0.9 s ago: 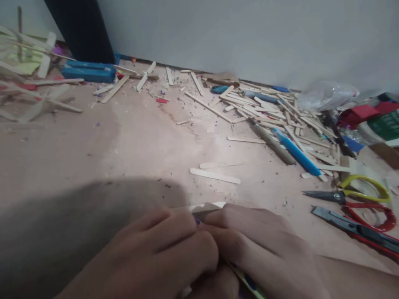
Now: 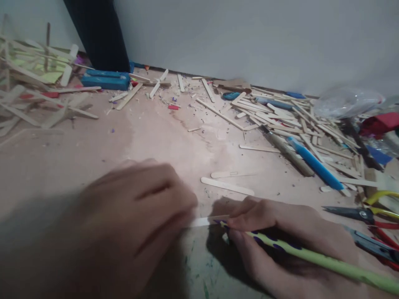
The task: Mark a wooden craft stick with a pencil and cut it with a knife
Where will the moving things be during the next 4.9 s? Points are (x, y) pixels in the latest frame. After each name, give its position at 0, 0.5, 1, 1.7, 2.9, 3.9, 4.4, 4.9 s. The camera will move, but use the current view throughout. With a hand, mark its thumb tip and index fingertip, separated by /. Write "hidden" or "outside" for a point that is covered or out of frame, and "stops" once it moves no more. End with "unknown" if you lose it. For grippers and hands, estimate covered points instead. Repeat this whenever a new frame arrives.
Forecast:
yellow-green pencil with dark spots: (310, 257) (292, 253) (295, 255) (295, 256) (288, 257) (293, 253) stops
wooden craft stick: (207, 220) (201, 220) (200, 221) stops
right hand: (228, 229)/(229, 244) (228, 227)/(225, 245) (230, 227)/(227, 250) (231, 227)/(230, 245) (226, 230)/(221, 248) (219, 228)/(220, 249) (223, 228)/(219, 241) (224, 227)/(222, 244)

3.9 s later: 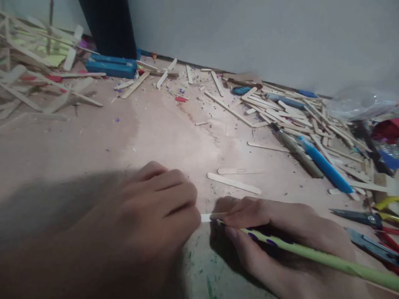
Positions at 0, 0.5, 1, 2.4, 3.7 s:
yellow-green pencil with dark spots: (309, 253) (314, 254) (310, 253) (333, 193) (301, 215)
wooden craft stick: (205, 218) (206, 217) (206, 218) (213, 218) (200, 225)
left hand: (186, 215)/(191, 229) (189, 212)/(197, 227) (189, 215)/(193, 229) (194, 219)/(184, 237) (194, 223)/(185, 232)
right hand: (227, 224)/(227, 245) (230, 224)/(226, 237) (230, 222)/(228, 240) (248, 204)/(253, 221) (218, 233)/(208, 246)

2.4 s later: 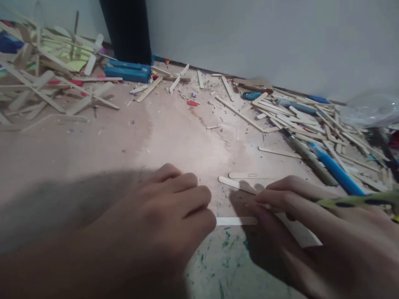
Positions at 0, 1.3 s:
yellow-green pencil with dark spots: (355, 201) (321, 222)
wooden craft stick: (226, 221) (213, 227)
right hand: (262, 208)/(266, 226) (233, 236)/(221, 249)

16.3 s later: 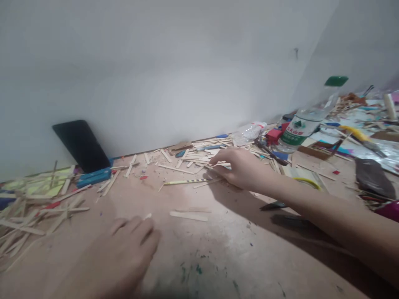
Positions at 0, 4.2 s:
left hand: (137, 255)/(152, 251) (180, 228)/(181, 219)
right hand: (208, 170)/(210, 167) (188, 174)/(189, 187)

